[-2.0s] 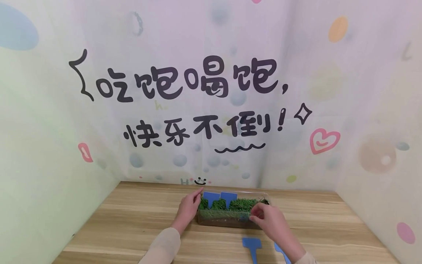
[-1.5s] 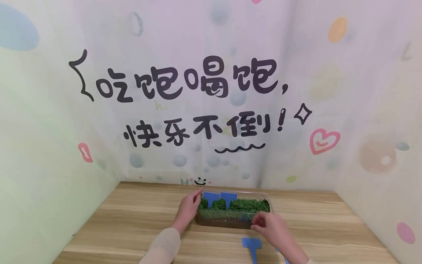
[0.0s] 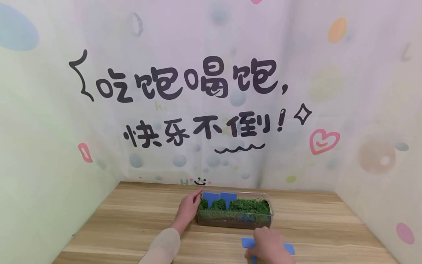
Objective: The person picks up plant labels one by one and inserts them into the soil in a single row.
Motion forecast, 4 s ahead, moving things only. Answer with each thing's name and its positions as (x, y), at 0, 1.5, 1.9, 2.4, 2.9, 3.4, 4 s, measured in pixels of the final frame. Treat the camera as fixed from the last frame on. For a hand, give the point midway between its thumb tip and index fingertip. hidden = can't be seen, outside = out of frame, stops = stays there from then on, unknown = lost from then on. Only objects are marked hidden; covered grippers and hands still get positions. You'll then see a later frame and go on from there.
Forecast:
blue T-shaped plant label: (251, 245) (244, 234) (247, 221) (247, 212) (248, 204) (250, 196) (252, 189)
right hand: (251, 253) (245, 241) (246, 230) (246, 220) (247, 211) (248, 202) (251, 192)

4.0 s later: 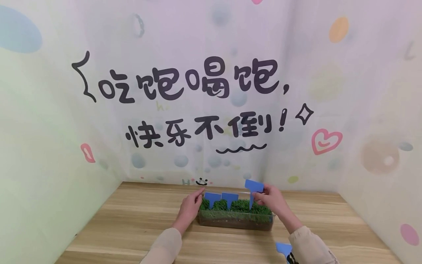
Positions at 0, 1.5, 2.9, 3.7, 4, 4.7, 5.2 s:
blue T-shaped plant label: (254, 189) (249, 198) stops
right hand: (252, 193) (248, 200) (247, 201) (259, 199) (265, 202) (278, 227) (290, 254)

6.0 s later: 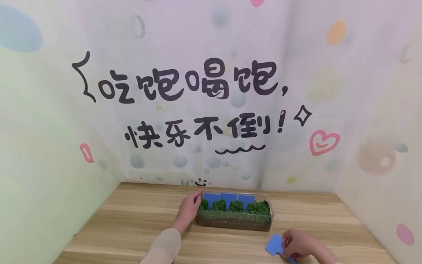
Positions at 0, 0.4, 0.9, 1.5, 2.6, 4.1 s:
blue T-shaped plant label: (278, 248) (280, 237) (278, 219) (277, 203) (265, 194) hidden
right hand: (283, 252) (282, 243) (279, 227) (276, 207) (264, 196) unknown

